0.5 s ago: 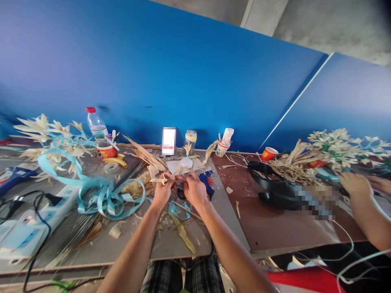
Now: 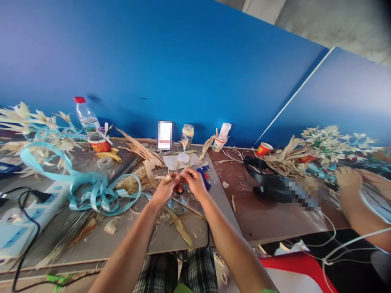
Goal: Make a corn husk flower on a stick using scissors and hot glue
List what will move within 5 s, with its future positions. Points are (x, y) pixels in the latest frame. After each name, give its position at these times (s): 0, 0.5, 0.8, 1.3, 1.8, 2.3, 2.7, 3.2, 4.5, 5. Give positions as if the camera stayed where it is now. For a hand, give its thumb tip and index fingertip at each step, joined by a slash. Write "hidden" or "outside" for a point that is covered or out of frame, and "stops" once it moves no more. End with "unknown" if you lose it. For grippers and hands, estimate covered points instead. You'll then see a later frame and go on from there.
small corn husk flower: (167, 177) (173, 179) (171, 181) (167, 178) (165, 176) (165, 177) (163, 176) (165, 177) (175, 182) (186, 178)
left hand: (182, 177)/(180, 178) (183, 179)/(179, 180) (182, 180)/(179, 178) (180, 176)/(179, 179) (177, 175)/(174, 179) (175, 174)/(171, 179) (175, 173)/(171, 177) (179, 175)/(175, 179) (183, 182)/(182, 179) (187, 185)/(186, 185)
right hand: (182, 173)/(183, 178) (183, 175)/(184, 181) (184, 174)/(185, 180) (179, 177)/(184, 185) (176, 183)/(180, 184) (178, 183)/(182, 187) (183, 177)/(183, 176) (178, 183)/(181, 184) (190, 169)/(191, 173) (194, 166)/(194, 171)

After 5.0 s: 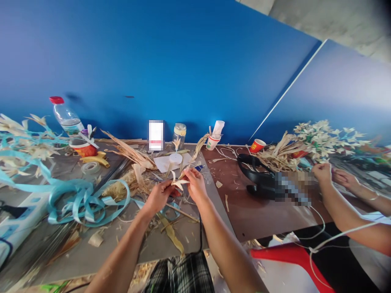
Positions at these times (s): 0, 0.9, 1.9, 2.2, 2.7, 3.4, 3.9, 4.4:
right hand: (185, 169)/(186, 173) (182, 174)/(184, 178) (179, 176)/(182, 180) (181, 176)/(182, 179) (179, 178)/(181, 182) (186, 173)/(184, 178) (182, 176)/(180, 182) (193, 164)/(183, 176)

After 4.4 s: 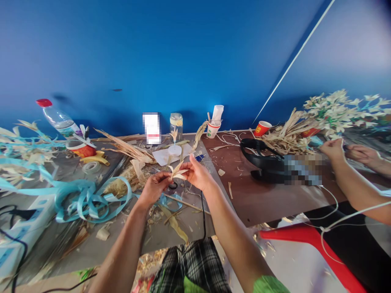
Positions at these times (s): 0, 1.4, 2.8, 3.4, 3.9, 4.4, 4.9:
small corn husk flower: (176, 173) (174, 173) (171, 169) (170, 175) (152, 169) (151, 175) hidden
corn husk petal piece: hidden hidden hidden (178, 175) (176, 164) (175, 167) (173, 168)
left hand: (173, 178)/(172, 177) (173, 180)/(170, 177) (169, 176)/(167, 174) (169, 181)/(170, 177) (161, 171)/(160, 169) (157, 173)/(157, 172) (152, 171)/(152, 168)
right hand: (190, 155)/(181, 168) (177, 174)/(173, 177) (181, 163)/(181, 159) (175, 166)/(177, 171) (179, 159)/(181, 166) (179, 160)/(181, 168) (178, 162)/(179, 169)

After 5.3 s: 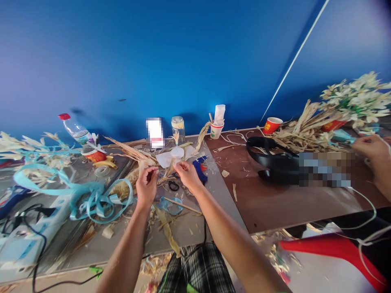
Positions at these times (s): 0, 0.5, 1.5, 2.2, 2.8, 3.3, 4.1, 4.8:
corn husk petal piece: (172, 168) (173, 168) (164, 167) (157, 169) (157, 171) (156, 168) (168, 173) (171, 170)
thin wooden stick: (184, 207) (184, 207) (184, 207) (187, 210) (191, 206) (191, 174) (179, 178) (177, 180)
left hand: (157, 170)/(158, 169) (169, 175)/(170, 173) (162, 172)/(162, 173) (155, 173)/(157, 176) (154, 172)/(156, 175) (154, 173)/(157, 174) (171, 175)/(172, 175) (169, 174)/(167, 176)
right hand: (175, 164)/(177, 171) (177, 163)/(178, 170) (170, 168)/(171, 172) (184, 195)/(183, 198) (186, 202)/(187, 203) (188, 162)/(192, 162) (171, 172)/(175, 181) (170, 175)/(171, 179)

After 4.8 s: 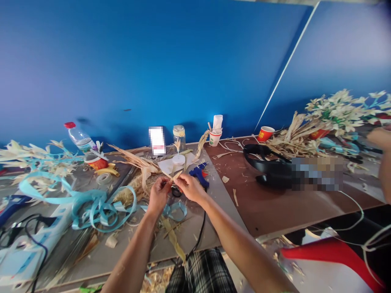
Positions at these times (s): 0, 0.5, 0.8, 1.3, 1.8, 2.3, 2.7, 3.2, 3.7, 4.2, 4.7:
thin wooden stick: (181, 186) (182, 186) (182, 188) (188, 188) (191, 188) (193, 189) (184, 190) (186, 190) (202, 187) (184, 190) (185, 189)
right hand: (175, 181)/(175, 185) (175, 181)/(180, 189) (176, 180)/(183, 192) (180, 176)/(186, 190) (183, 174)/(189, 188) (190, 165)/(184, 184) (173, 178)/(180, 194) (178, 177)/(185, 192) (194, 166)/(200, 180) (178, 175)/(178, 193) (175, 177)/(183, 194)

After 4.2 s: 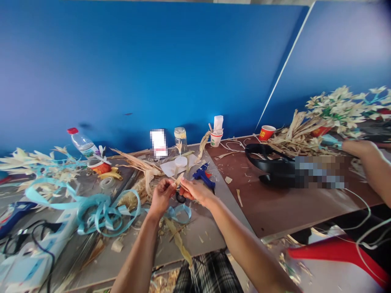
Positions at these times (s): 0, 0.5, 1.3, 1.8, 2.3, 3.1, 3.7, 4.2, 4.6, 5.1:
corn husk petal piece: (177, 184) (178, 185) (182, 184) (172, 175) (173, 177) (187, 176) (189, 175) (184, 178) stops
thin wooden stick: (188, 192) (189, 191) (196, 189) (204, 188) (192, 192) (193, 199) stops
left hand: (175, 183)/(172, 186) (178, 185)/(175, 188) (178, 187)/(175, 189) (170, 181)/(167, 182) (171, 182)/(169, 181) (161, 182)/(164, 179) (167, 189)/(169, 188) (175, 182)/(175, 181) (180, 184)/(182, 183) (179, 185)/(182, 181)
right hand: (181, 177)/(182, 195) (179, 179)/(187, 196) (186, 176)/(193, 189) (199, 164)/(194, 179) (188, 181)/(186, 177) (187, 175)/(189, 180) (189, 173)/(190, 179) (185, 179)/(184, 183) (183, 180)/(181, 183) (183, 179)/(180, 180)

